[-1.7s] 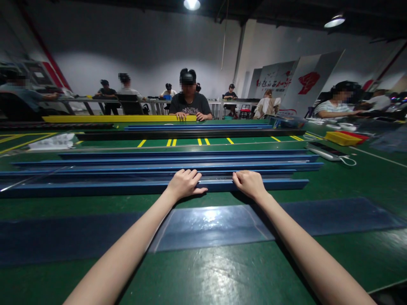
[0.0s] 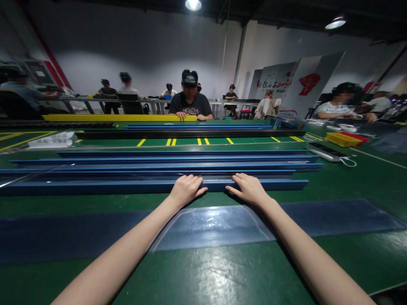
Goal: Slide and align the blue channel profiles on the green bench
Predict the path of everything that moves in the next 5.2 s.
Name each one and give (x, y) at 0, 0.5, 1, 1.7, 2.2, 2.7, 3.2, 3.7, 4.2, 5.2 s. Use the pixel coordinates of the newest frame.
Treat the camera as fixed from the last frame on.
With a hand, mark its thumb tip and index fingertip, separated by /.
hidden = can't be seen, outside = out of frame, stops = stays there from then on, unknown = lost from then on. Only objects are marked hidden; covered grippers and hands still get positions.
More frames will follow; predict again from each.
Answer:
right hand: (227, 186)/(233, 184) (227, 187)/(233, 184) (228, 186)/(234, 184) (227, 186)/(234, 184) (227, 186)/(234, 184) (227, 187)/(229, 183) (227, 187)/(226, 182) (228, 188)/(222, 182) stops

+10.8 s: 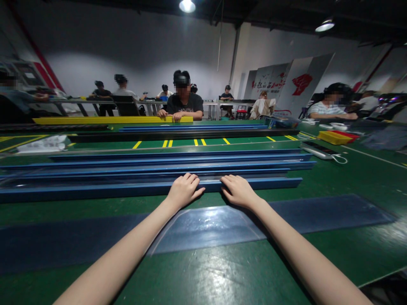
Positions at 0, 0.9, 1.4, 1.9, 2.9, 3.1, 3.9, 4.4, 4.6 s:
long blue channel profile: (158, 186) (157, 187) (165, 187) (170, 186) (173, 186) stops
right hand: (222, 188)/(222, 186) (221, 184)/(225, 186) (234, 183)/(239, 185) (235, 184)/(240, 183) (227, 184)/(234, 183) stops

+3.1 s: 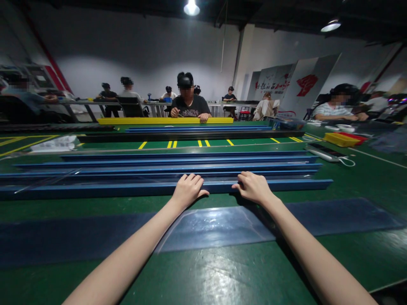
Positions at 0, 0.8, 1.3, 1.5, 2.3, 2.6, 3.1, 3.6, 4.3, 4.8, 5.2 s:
right hand: (234, 184)/(241, 185) (234, 185)/(239, 184) (234, 185)/(240, 185) (234, 185)/(239, 184) (234, 185)/(239, 184) (234, 185)/(240, 185) (234, 185)/(239, 185) (234, 185)/(240, 184) (234, 185)/(240, 185) (234, 185)/(239, 185) (224, 187)/(230, 185)

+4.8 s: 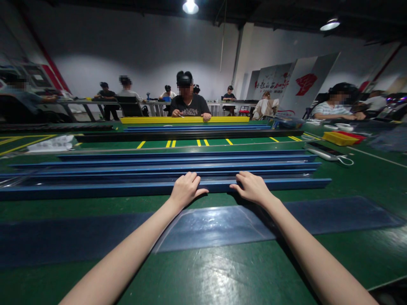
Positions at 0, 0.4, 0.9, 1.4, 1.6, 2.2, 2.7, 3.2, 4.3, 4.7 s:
long blue channel profile: (179, 186) (180, 186) (180, 186) (189, 185) (190, 185) (190, 184) (196, 183) stops
right hand: (232, 185)/(238, 184) (223, 187)/(229, 184) (227, 184)/(232, 184) (240, 183)/(245, 184) (233, 185)/(239, 183) (230, 183)/(234, 184) (239, 182)/(244, 182) (232, 185)/(237, 185) stops

